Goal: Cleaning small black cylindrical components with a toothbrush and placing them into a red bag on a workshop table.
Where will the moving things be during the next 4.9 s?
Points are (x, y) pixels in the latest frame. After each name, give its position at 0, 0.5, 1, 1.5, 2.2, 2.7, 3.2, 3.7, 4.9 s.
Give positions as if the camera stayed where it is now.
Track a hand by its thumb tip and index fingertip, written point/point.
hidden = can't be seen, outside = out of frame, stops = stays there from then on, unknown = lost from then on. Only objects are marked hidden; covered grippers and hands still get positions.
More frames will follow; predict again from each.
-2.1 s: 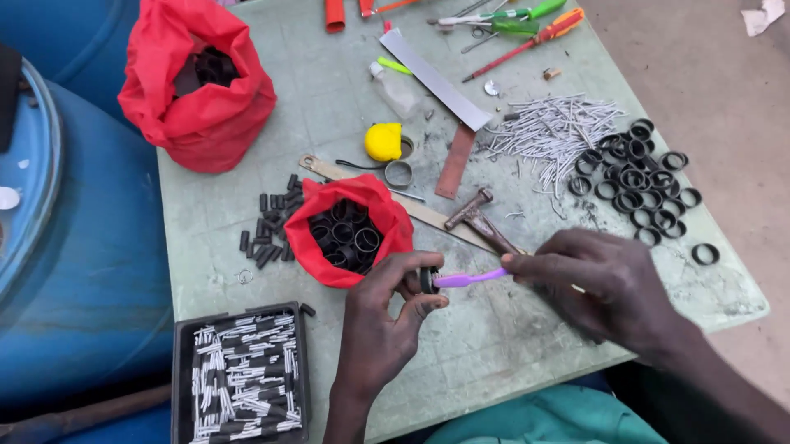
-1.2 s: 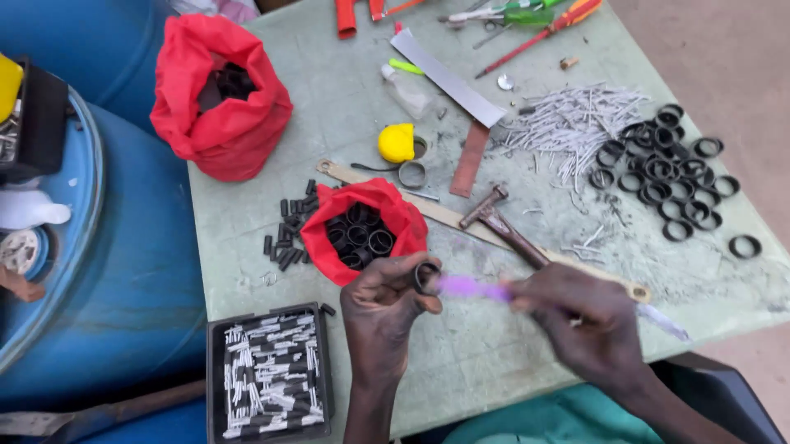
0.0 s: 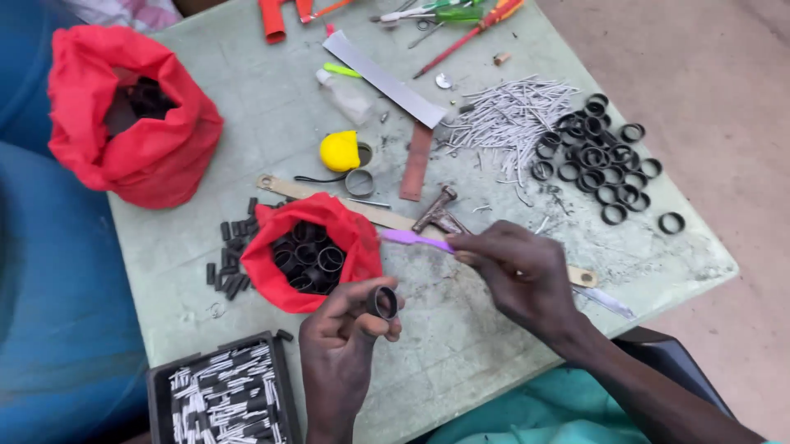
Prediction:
purple toothbrush: (422, 241) (429, 279) (424, 310) (442, 314) (526, 208) (769, 167) (591, 213) (495, 263) (485, 275)
black plastic ring: (542, 170) (542, 170) (542, 170) (542, 170) (542, 170) (525, 184) (506, 201) (464, 248) (442, 253)
left hand: (381, 311)/(391, 297) (370, 309)/(378, 271) (376, 303)/(386, 273) (388, 314)/(383, 274) (308, 283)/(294, 235) (532, 186)/(551, 160) (509, 203)/(499, 183) (472, 257)/(465, 234) (443, 261)/(437, 246)
right hand: (462, 265)/(450, 254) (471, 267)/(457, 263) (457, 315)/(440, 312) (474, 312)/(464, 289) (550, 225)/(551, 208) (769, 201)/(767, 194) (615, 223)/(607, 211) (537, 273)/(512, 261) (532, 299)/(511, 280)

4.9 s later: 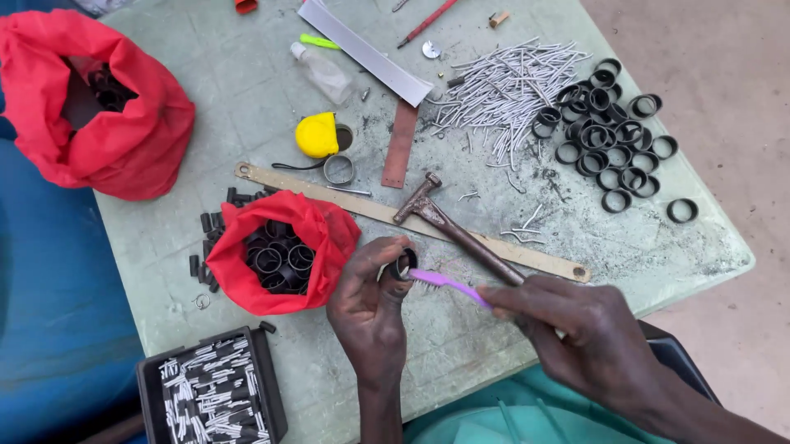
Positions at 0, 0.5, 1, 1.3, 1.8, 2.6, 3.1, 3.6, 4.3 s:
purple toothbrush: (454, 285) (448, 277) (451, 286) (434, 293) (441, 298) (477, 281) (447, 279) (479, 289) (437, 286)
black plastic ring: (405, 264) (403, 277) (408, 276) (403, 284) (389, 293) (386, 294) (397, 305) (392, 304) (364, 307)
left hand: (404, 274)/(400, 255) (398, 280)/(396, 259) (399, 290)/(396, 254) (388, 302)/(393, 257) (382, 308)/(389, 265) (395, 309)/(392, 264) (413, 305)/(408, 280) (403, 324)/(387, 277) (375, 330)/(362, 276)
right hand: (503, 312)/(481, 291) (493, 300)/(476, 282) (487, 305)/(474, 286) (479, 316)/(465, 300) (474, 325)/(460, 312) (522, 298)/(504, 282) (514, 263)/(476, 270) (511, 315)/(494, 292) (488, 299)/(469, 289)

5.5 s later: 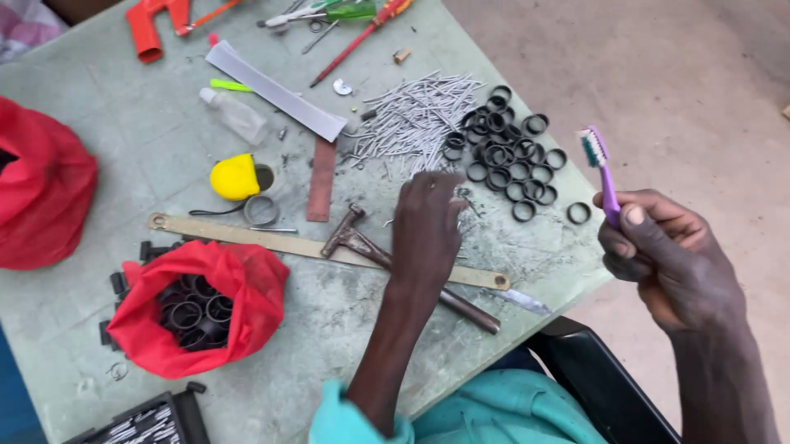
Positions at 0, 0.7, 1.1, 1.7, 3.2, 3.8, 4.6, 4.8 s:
purple toothbrush: (605, 179) (413, 271) (389, 310) (415, 268) (380, 322) (379, 281) (337, 327) (383, 344)
black plastic ring: (476, 171) (367, 271) (343, 301) (319, 317) (313, 339) (286, 368) (299, 357) (303, 358)
left hand: (455, 205)/(460, 181) (357, 281)/(368, 253) (344, 317)/(343, 281) (316, 333)/(313, 297) (310, 361)/(314, 313) (296, 390)/(284, 352) (306, 373)/(300, 339) (302, 364)/(298, 341)
right hand: (626, 220)/(609, 207) (460, 262)/(441, 259) (424, 324)/(403, 325) (450, 285)/(426, 276) (415, 341)/(397, 323) (421, 301)/(402, 289) (383, 309)/(359, 323) (414, 332)/(405, 341)

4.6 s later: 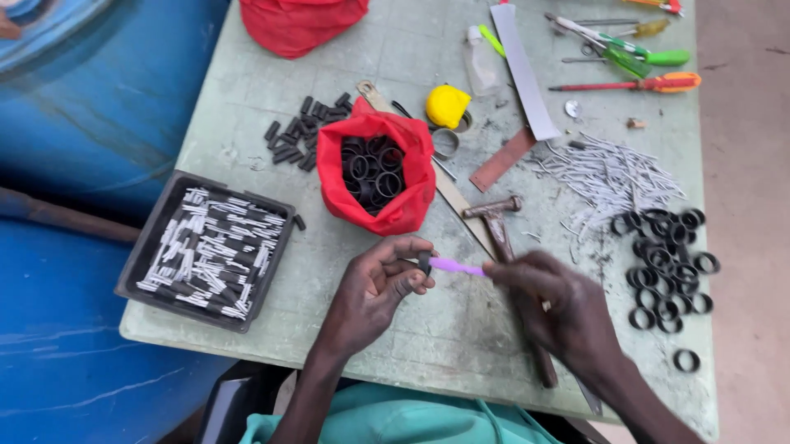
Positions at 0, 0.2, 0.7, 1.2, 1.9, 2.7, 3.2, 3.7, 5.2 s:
purple toothbrush: (462, 268) (481, 310) (501, 264) (466, 281) (494, 259) (762, 298) (751, 314) (538, 263) (542, 290)
black plastic ring: (630, 222) (630, 222) (630, 222) (630, 222) (630, 222) (630, 222) (619, 213) (505, 250) (470, 241)
left hand: (426, 277)/(433, 251) (420, 269)/(431, 251) (421, 270)/(416, 246) (421, 272)/(417, 244) (421, 278)/(432, 252) (585, 239)/(623, 220) (616, 225)/(614, 218) (516, 257)/(521, 238) (475, 253)/(464, 229)
right hand: (510, 285)/(484, 279) (520, 321)/(501, 323) (523, 291)/(516, 275) (490, 314)/(481, 303) (512, 288)/(504, 275) (758, 331)/(769, 322) (747, 350)/(754, 340) (580, 288)/(565, 270) (553, 319)/(553, 305)

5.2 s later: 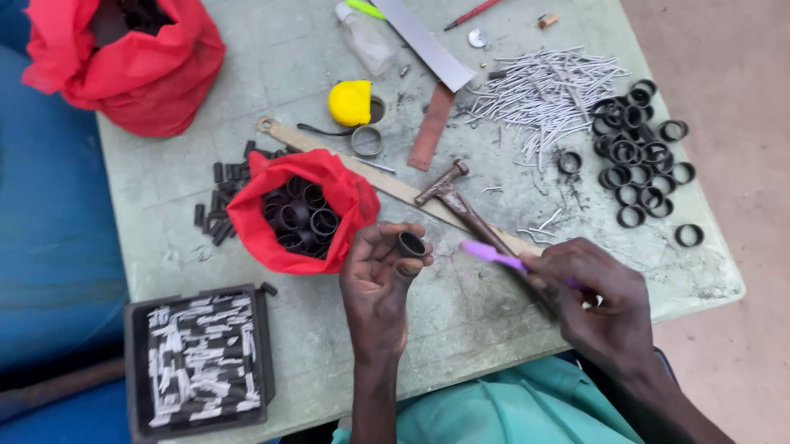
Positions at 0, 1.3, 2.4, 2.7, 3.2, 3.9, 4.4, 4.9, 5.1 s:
purple toothbrush: (500, 258) (472, 250) (472, 275) (463, 261) (478, 228) (476, 277) (492, 263) (455, 266) (442, 275)
black plastic ring: (411, 244) (440, 260) (428, 269) (423, 273) (414, 278) (410, 273) (406, 279) (419, 278) (395, 268)
left hand: (416, 261)/(402, 234) (437, 273)/(439, 244) (438, 285)/(427, 248) (431, 287)/(417, 254) (413, 288)/(415, 257) (407, 297)/(418, 252) (403, 294)/(410, 250) (410, 292)/(404, 252) (402, 284)/(389, 250)
right hand: (522, 281)/(515, 270) (533, 255)/(498, 243) (526, 276)/(500, 267) (514, 265)/(487, 260) (520, 246)/(506, 246) (520, 268)/(502, 268) (524, 269)/(516, 263) (481, 290)/(472, 279) (471, 304)/(459, 289)

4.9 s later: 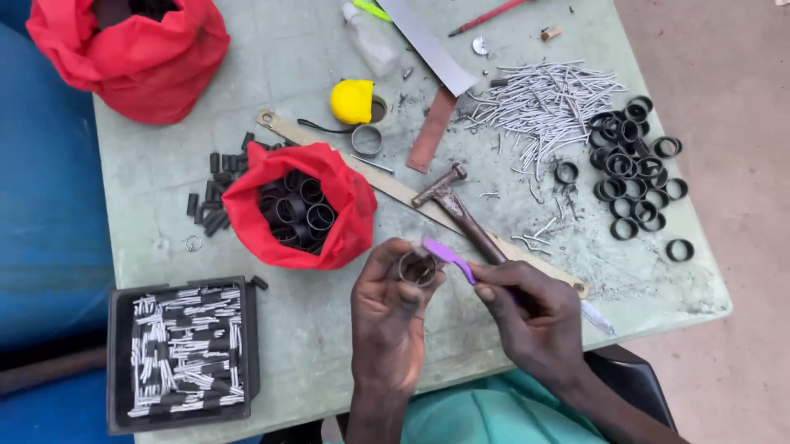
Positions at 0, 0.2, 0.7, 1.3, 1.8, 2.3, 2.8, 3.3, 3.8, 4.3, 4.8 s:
purple toothbrush: (454, 259) (440, 267) (433, 298) (445, 312) (451, 234) (433, 255) (430, 274) (453, 225) (417, 288) (436, 262) (401, 257)
black plastic ring: (417, 268) (395, 255) (377, 249) (361, 248) (384, 257) (394, 260) (395, 258) (381, 262) (377, 263) (371, 263) (375, 276)
left hand: (408, 280)/(404, 242) (401, 272)/(389, 238) (379, 264)/(369, 230) (358, 270)/(350, 234) (380, 276)/(382, 243) (384, 271)/(397, 239) (372, 267)/(399, 248) (382, 279)/(376, 243) (380, 279)/(379, 246) (376, 278)/(367, 246) (367, 290)/(362, 248)
right hand: (479, 284)/(470, 272) (468, 297)/(457, 282) (462, 322)/(448, 322) (473, 339)/(455, 327) (483, 272)/(475, 250) (495, 261)/(462, 252) (476, 280)/(463, 264) (485, 262)/(476, 248) (473, 294)/(449, 278) (487, 267)/(468, 263) (450, 261)/(428, 256)

